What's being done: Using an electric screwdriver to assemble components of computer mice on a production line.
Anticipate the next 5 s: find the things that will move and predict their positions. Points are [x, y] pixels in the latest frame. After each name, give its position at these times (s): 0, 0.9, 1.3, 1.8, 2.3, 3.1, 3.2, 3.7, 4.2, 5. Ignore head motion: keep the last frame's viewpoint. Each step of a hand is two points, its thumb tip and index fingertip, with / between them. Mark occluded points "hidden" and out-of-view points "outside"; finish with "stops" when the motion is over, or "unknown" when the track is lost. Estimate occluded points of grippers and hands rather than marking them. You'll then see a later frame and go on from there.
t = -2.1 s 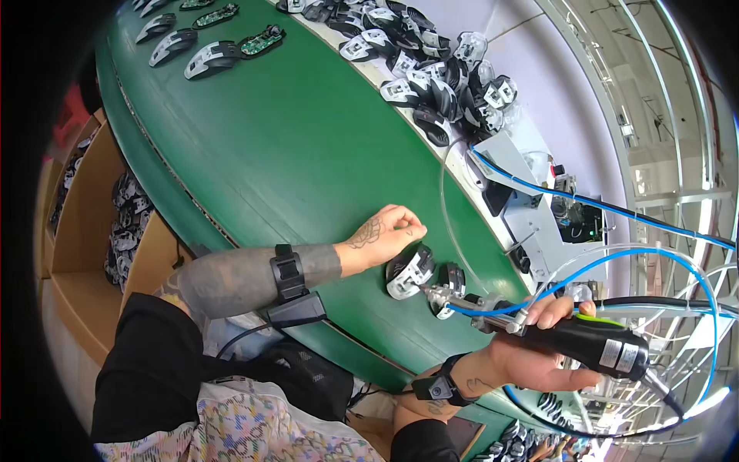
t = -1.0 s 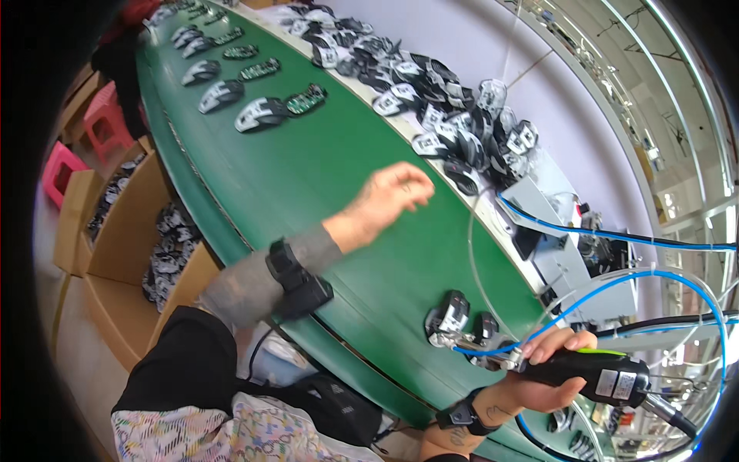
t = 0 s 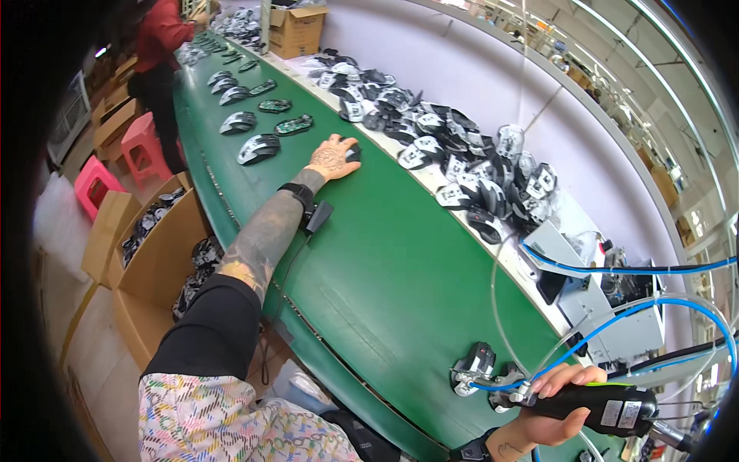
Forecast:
black and green electric screwdriver: [581, 405] [593, 413] [594, 428] [590, 425] [592, 426] [589, 426] [589, 425] [568, 427] [565, 425] [556, 432]
black and white computer mouse: [350, 152] [413, 255] [451, 339] [452, 347] [450, 347] [451, 360] [451, 356] [447, 320] [448, 325] [449, 332]
left hand: [356, 164]/[353, 139] [429, 243]/[442, 235] [462, 325]/[478, 314] [462, 340]/[483, 328] [461, 338]/[476, 325] [462, 351]/[484, 344] [464, 347]/[479, 335] [455, 311]/[467, 291] unknown
right hand: [588, 410]/[580, 375] [613, 413]/[605, 381] [623, 446]/[625, 402] [621, 449]/[622, 402] [621, 452]/[625, 404] [615, 450]/[616, 404] [616, 448]/[618, 400] [599, 460]/[603, 404] [595, 459]/[593, 408] outside/[597, 419]

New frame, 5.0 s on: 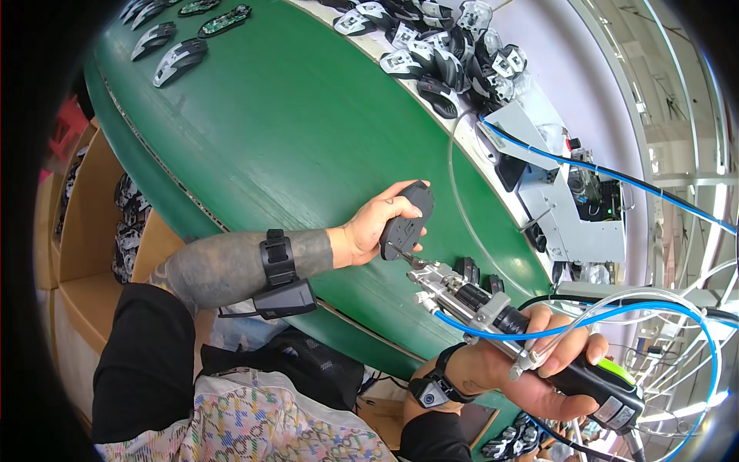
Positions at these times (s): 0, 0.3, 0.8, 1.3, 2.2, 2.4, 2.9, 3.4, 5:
black and green electric screwdriver: [554, 360] [553, 365] [573, 352] [602, 355] [594, 350] [596, 353] [595, 350] [613, 292] [611, 359]
black and white computer mouse: [406, 221] [409, 226] [405, 209] [403, 221] [458, 265] stops
black and white computer mouse: [180, 61] [180, 61] [180, 61] [180, 61] [188, 55] [219, 18] [257, 22] [209, 24] [507, 274]
left hand: [415, 209]/[428, 187] [415, 219]/[430, 193] [421, 187]/[415, 182] [422, 237]/[420, 191] [198, 73]/[192, 40] [230, 36]/[221, 7] [250, 40]/[252, 12] [208, 36]/[211, 41] [424, 222]/[441, 212]
right hand: [590, 416]/[600, 352] [586, 418]/[592, 353] [600, 390]/[588, 330] [596, 369]/[584, 320] [598, 364]/[583, 310] [598, 367]/[585, 313] [598, 359]/[582, 307] [596, 309]/[602, 284] [624, 372]/[626, 331]

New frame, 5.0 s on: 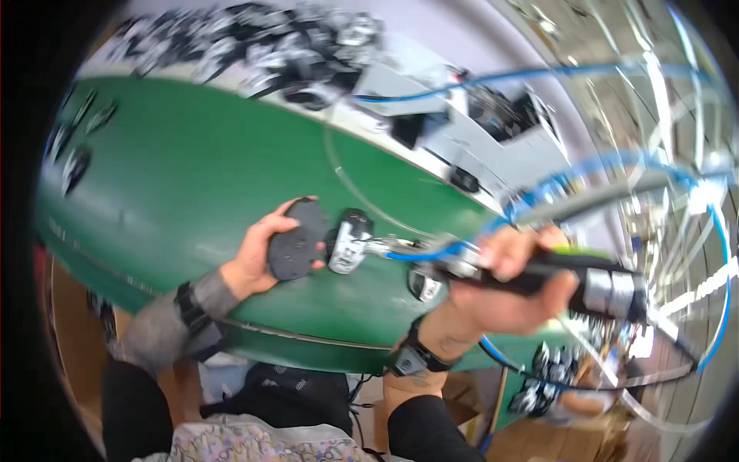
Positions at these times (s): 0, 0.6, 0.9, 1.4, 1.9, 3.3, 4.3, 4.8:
black and green electric screwdriver: [543, 277] [502, 272] [497, 269] [523, 296] [498, 281] [448, 307] [446, 318] [429, 316]
black and white computer mouse: [296, 239] [267, 244] [267, 245] [276, 243] [288, 253] [270, 214] [287, 224] [292, 230]
left hand: [291, 219]/[313, 201] [299, 232]/[320, 210] [295, 236]/[319, 210] [292, 230]/[313, 207] [302, 242]/[325, 219] [272, 196]/[292, 175] [282, 209]/[296, 187] [287, 217]/[300, 193]
right hand: [572, 286]/[546, 236] [566, 297]/[530, 235] [561, 293]/[524, 235] [579, 325]/[555, 260] [567, 319]/[535, 247] [532, 365]/[498, 275] [522, 384]/[500, 303] [506, 379]/[470, 288]

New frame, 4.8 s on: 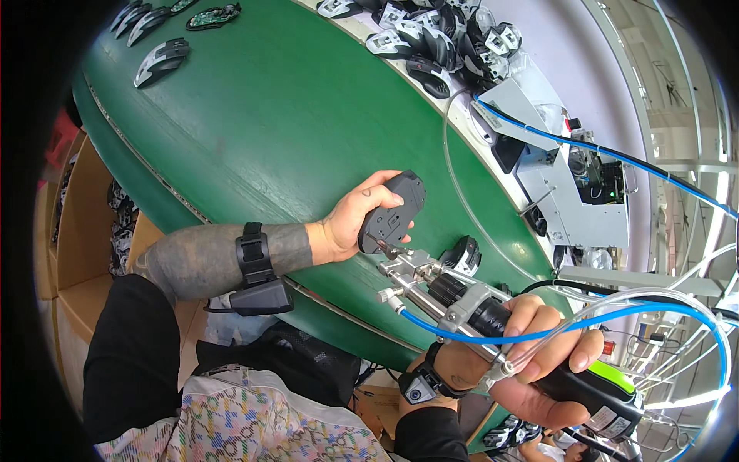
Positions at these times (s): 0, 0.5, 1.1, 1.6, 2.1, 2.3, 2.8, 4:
black and green electric screwdriver: [545, 363] [585, 343] [603, 329] [603, 327] [606, 332] [602, 327] [592, 333] hidden
black and white computer mouse: [390, 213] [442, 234] stops
left hand: [396, 199]/[411, 178] [426, 291]/[479, 263] [526, 389]/[565, 374] [527, 426]/[565, 405] [526, 457]/[567, 430] outside/[571, 448] outside/[558, 446] outside/[391, 376]
right hand: [581, 425]/[589, 353] [599, 364]/[578, 308] [595, 342]/[572, 289] [598, 342]/[573, 286] [598, 349]/[571, 292] [594, 347]/[564, 288] [604, 365]/[582, 301] unknown

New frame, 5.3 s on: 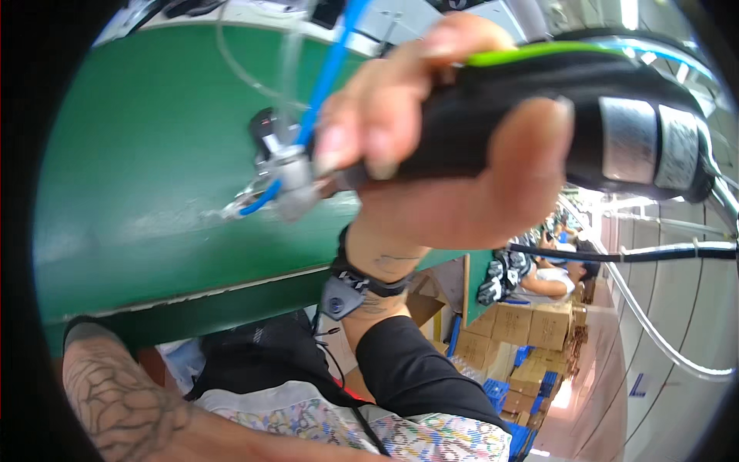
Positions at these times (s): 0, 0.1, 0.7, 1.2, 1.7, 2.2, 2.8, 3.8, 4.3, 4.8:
black and green electric screwdriver: [497, 121] [497, 122] [493, 130] [522, 121] [509, 134] [493, 103] [498, 118] [503, 112] [492, 109] [499, 106]
right hand: [566, 116]/[443, 18] [584, 159]/[454, 39] [595, 147]/[493, 51] [529, 146]/[438, 77] [572, 133]/[497, 70] [518, 96]/[453, 51] [518, 112]/[450, 63] [527, 102]/[458, 61] [518, 103]/[455, 66] [514, 98]/[452, 58]

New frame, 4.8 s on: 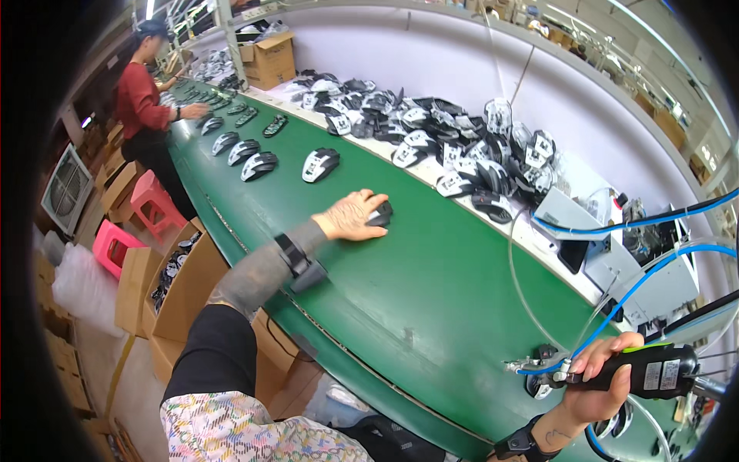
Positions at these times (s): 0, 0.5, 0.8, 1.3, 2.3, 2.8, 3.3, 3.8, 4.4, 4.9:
black and green electric screwdriver: [624, 371] [630, 394] [638, 403] [625, 407] [630, 403] [627, 403] [594, 412] [586, 410] [591, 421] [574, 417]
black and white computer mouse: [375, 214] [471, 292] [469, 315] [477, 346] [474, 339] [476, 345] [472, 315] [476, 316] [471, 310] [476, 327]
left hand: [379, 229]/[384, 197] [474, 272]/[489, 272] [477, 307]/[488, 288] [480, 342]/[499, 317] [476, 326]/[499, 313] [478, 333]/[503, 318] [472, 303]/[488, 286] [477, 304]/[490, 285] [471, 299]/[482, 283] [478, 315]/[491, 298]
right hand: [627, 368]/[616, 342] [645, 388]/[639, 363] [660, 411]/[652, 373] [653, 438]/[654, 387] [661, 425]/[658, 373] [658, 424]/[650, 377] [627, 455]/[635, 398] [626, 449]/[627, 395] outside/[637, 404] outside/[614, 405]

